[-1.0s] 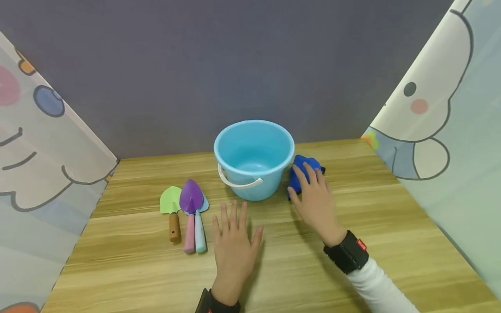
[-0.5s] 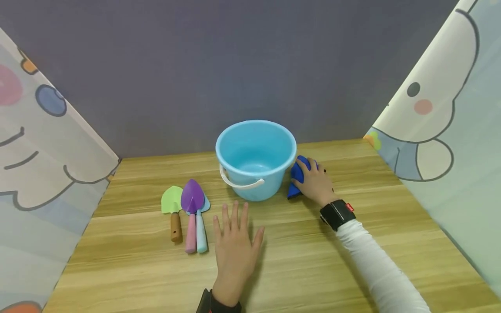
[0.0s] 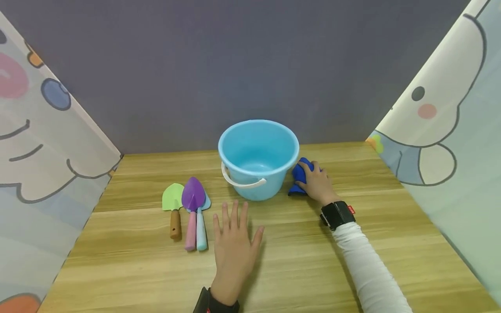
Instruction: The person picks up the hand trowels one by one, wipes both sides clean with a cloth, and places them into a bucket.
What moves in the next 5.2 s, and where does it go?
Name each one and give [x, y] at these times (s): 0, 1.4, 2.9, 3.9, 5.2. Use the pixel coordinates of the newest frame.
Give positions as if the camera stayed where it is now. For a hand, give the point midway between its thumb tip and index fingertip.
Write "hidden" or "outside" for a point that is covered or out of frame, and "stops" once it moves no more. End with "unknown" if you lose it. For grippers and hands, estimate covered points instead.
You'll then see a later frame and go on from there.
purple trowel with pink handle: [193, 210] [190, 214] [182, 198] [228, 145] [241, 153]
light blue trowel: [200, 217] [204, 216] [189, 196] stops
left hand: [253, 219] [184, 230] [174, 218] [216, 163] [231, 168]

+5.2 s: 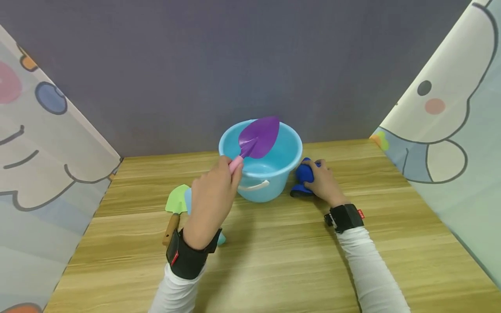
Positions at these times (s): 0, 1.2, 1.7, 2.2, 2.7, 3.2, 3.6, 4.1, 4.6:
purple trowel with pink handle: [243, 155] [246, 155] [247, 157] [250, 159] [252, 160] [255, 158] stops
blue cloth: [305, 177] [320, 137] [281, 145] [266, 153] [266, 155] [269, 153] stops
left hand: [234, 171] [235, 173] [238, 173] [239, 174] [241, 175] [244, 176] stops
right hand: [306, 172] [323, 128] [279, 138] [254, 151] [252, 153] [260, 150] stops

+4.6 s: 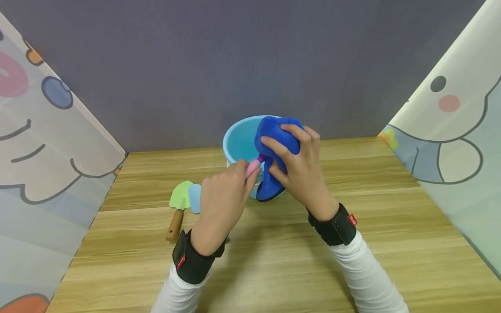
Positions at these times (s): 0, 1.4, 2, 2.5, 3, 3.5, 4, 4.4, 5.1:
blue cloth: [277, 152] [284, 149] [288, 148] [289, 147] [288, 146] [291, 146] [299, 141] [304, 138] [326, 130]
right hand: [268, 150] [276, 144] [280, 142] [282, 141] [282, 141] [285, 140] [293, 135] [302, 130] [328, 120]

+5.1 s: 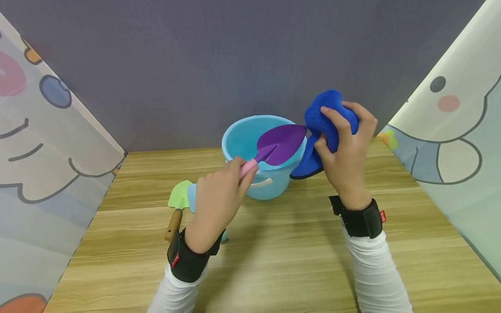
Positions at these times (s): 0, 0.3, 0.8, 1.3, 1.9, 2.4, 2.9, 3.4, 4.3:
purple trowel with pink handle: [260, 157] [253, 151] [249, 149] [252, 150] [258, 156] [261, 158] stops
blue cloth: [326, 130] [331, 130] [335, 128] [333, 135] [281, 159] [277, 159] [277, 159] [277, 158] [289, 152]
left hand: [248, 172] [241, 165] [238, 163] [241, 161] [246, 164] [249, 162] stops
right hand: [327, 120] [334, 118] [341, 116] [336, 125] [275, 158] [268, 157] [269, 157] [271, 155] [287, 144]

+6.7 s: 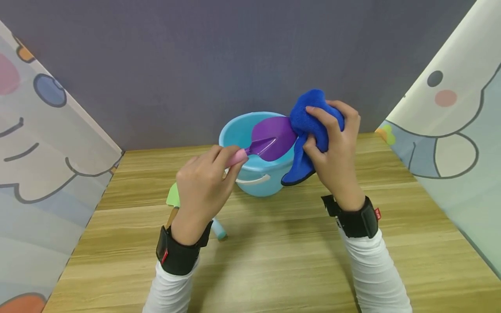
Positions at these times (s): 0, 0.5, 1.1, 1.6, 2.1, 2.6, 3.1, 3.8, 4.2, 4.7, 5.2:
purple trowel with pink handle: [251, 150] [249, 150] [241, 142] [246, 147] [253, 154] [257, 155] stops
blue cloth: [312, 132] [315, 132] [318, 130] [305, 140] [274, 153] [275, 149] [279, 146] [289, 138] [291, 137] [298, 133] [304, 131]
left hand: [240, 155] [236, 155] [228, 153] [233, 155] [242, 159] [247, 165] stops
right hand: [311, 121] [315, 120] [318, 119] [302, 137] [261, 158] [257, 155] [266, 145] [279, 135] [282, 133] [294, 126] [301, 123]

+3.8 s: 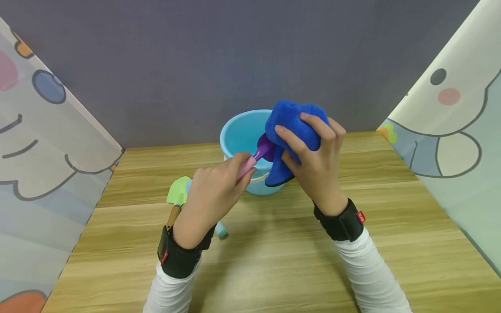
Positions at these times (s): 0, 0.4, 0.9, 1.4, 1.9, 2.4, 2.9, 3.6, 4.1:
blue cloth: [293, 136] [295, 135] [302, 131] [308, 129] [324, 124] [332, 122] [331, 122] [325, 131] [275, 152]
left hand: [250, 166] [249, 164] [250, 164] [251, 164] [250, 163] [244, 159] [242, 157] [242, 160] [244, 162]
right hand: [283, 134] [286, 131] [298, 125] [305, 121] [327, 112] [335, 109] [334, 111] [324, 122] [266, 150]

